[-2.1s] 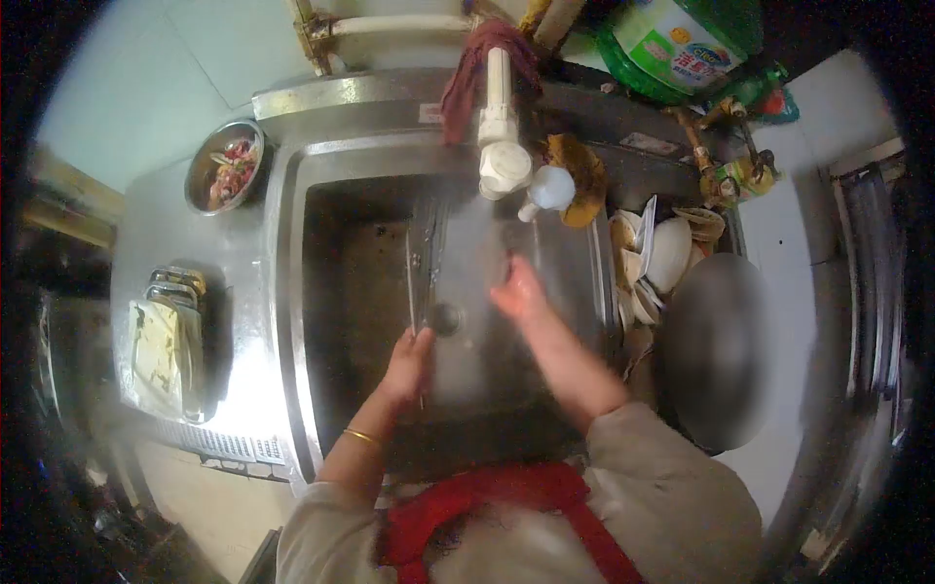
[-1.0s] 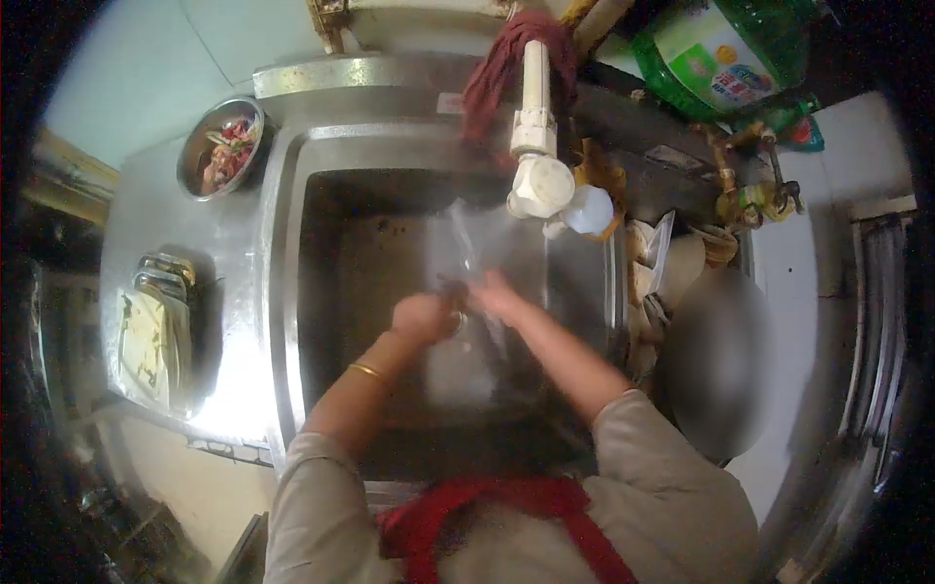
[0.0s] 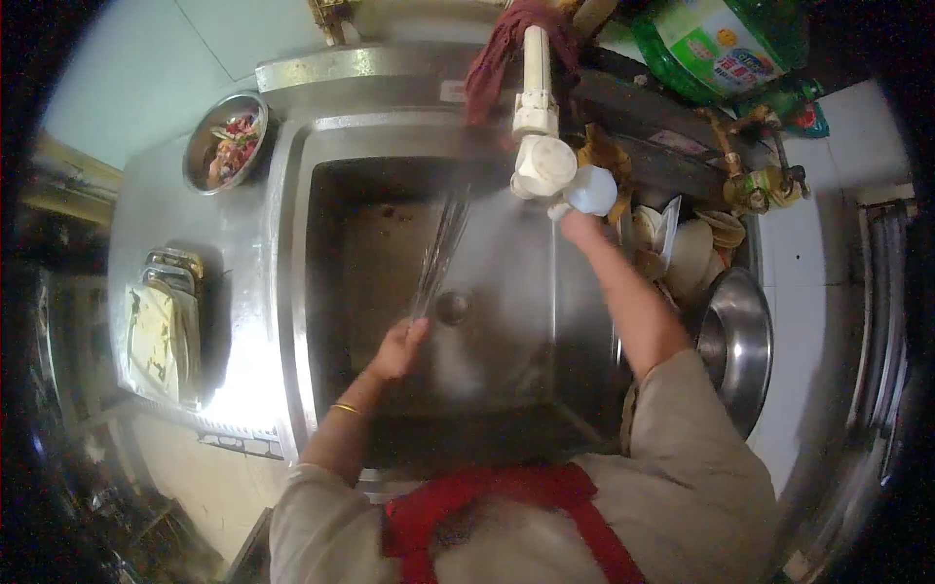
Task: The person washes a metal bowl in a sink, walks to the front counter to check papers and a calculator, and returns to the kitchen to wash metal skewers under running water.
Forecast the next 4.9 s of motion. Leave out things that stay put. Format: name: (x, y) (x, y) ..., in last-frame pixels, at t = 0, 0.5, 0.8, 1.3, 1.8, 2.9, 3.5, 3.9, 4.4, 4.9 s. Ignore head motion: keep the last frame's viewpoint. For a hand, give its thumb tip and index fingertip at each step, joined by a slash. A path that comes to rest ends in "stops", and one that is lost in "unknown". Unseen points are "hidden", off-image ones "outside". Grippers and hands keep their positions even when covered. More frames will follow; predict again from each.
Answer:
bunch of metal skewers: (430, 289) (472, 294) (464, 295) (450, 298) (441, 282) (458, 295) (451, 286) (465, 288) (487, 260) (487, 248)
small grey dishcloth: (486, 279) (501, 276) (496, 244) (505, 238) (542, 230) stops
left hand: (425, 323)/(423, 325) (490, 322)/(491, 326) (478, 319)/(473, 327) (456, 352)/(448, 361) (434, 320)/(439, 330) (465, 310)/(476, 319) (455, 301)/(459, 325) (467, 323)/(458, 316) (475, 256)/(486, 268) (478, 229)/(489, 234)
right hand: (556, 204)/(557, 190) (495, 290)/(483, 291) (469, 244)/(461, 248) (480, 213)/(475, 210) (533, 227)/(521, 226) (493, 288)/(496, 276) (462, 231)/(461, 229) (502, 257)/(505, 252) (484, 267)/(480, 262) (487, 266)/(481, 250)

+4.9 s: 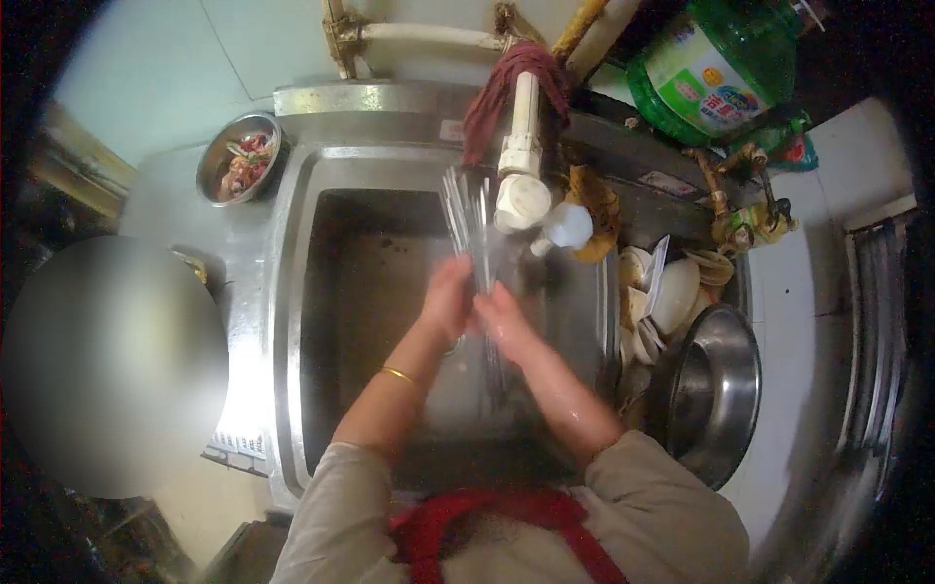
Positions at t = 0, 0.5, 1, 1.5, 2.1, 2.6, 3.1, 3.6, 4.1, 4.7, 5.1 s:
bunch of metal skewers: (476, 280) (487, 263) (472, 258) (477, 246) (465, 243) (481, 243) (493, 315) (487, 299) (467, 220) (448, 207) (429, 230)
left hand: (469, 262)/(479, 267) (484, 226)/(494, 241) (459, 223)/(482, 225) (479, 231)/(488, 243) (449, 235)/(490, 244) (445, 236)/(498, 240) (504, 311)/(494, 322) (509, 261)/(502, 291) (479, 184)/(487, 211) (446, 183)/(462, 215) (431, 204)/(447, 231)
right hand: (474, 297)/(470, 282) (483, 257)/(473, 252) (480, 267)/(468, 252) (475, 262)/(473, 271) (478, 257)/(467, 259) (493, 242)/(484, 245) (494, 329)/(486, 318) (488, 284)/(482, 307) (489, 268)/(485, 281) (489, 299)/(492, 301) (564, 312)/(560, 310)

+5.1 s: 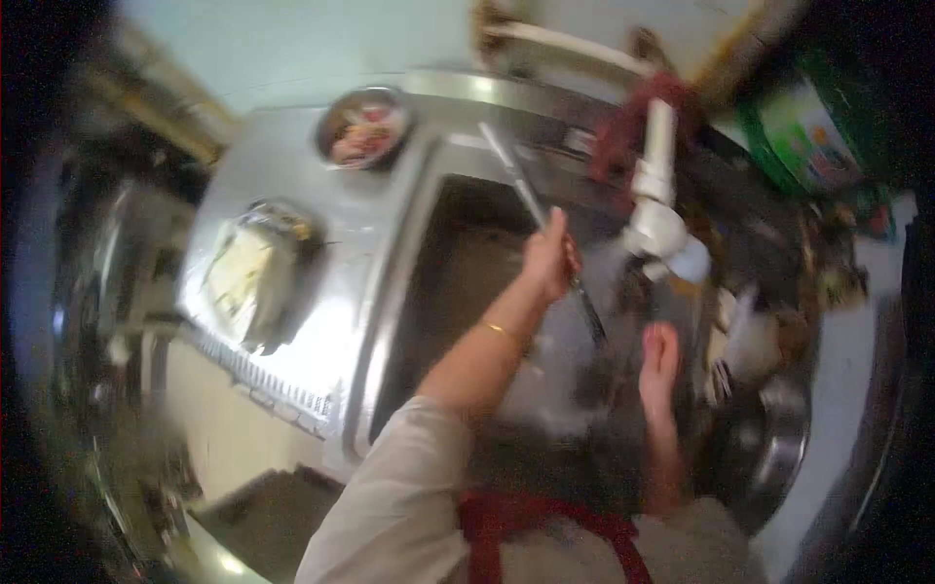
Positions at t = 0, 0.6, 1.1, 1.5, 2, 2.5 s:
bunch of metal skewers: (548, 234) (585, 235) (604, 275) (556, 306) (504, 358) (546, 420)
white plastic faucet knob: (660, 231) (652, 224) (645, 231) (641, 234) (644, 223) (647, 214)
left hand: (554, 209)/(565, 238) (583, 205)/(610, 202) (619, 240)/(634, 245) (551, 269)/(571, 268) (502, 327)/(525, 333) (564, 403)/(577, 402)
right hand: (654, 339)/(651, 336) (679, 256)/(646, 221) (656, 257)/(645, 237) (654, 261)/(639, 237) (620, 236)/(627, 208) (546, 452)/(547, 439)

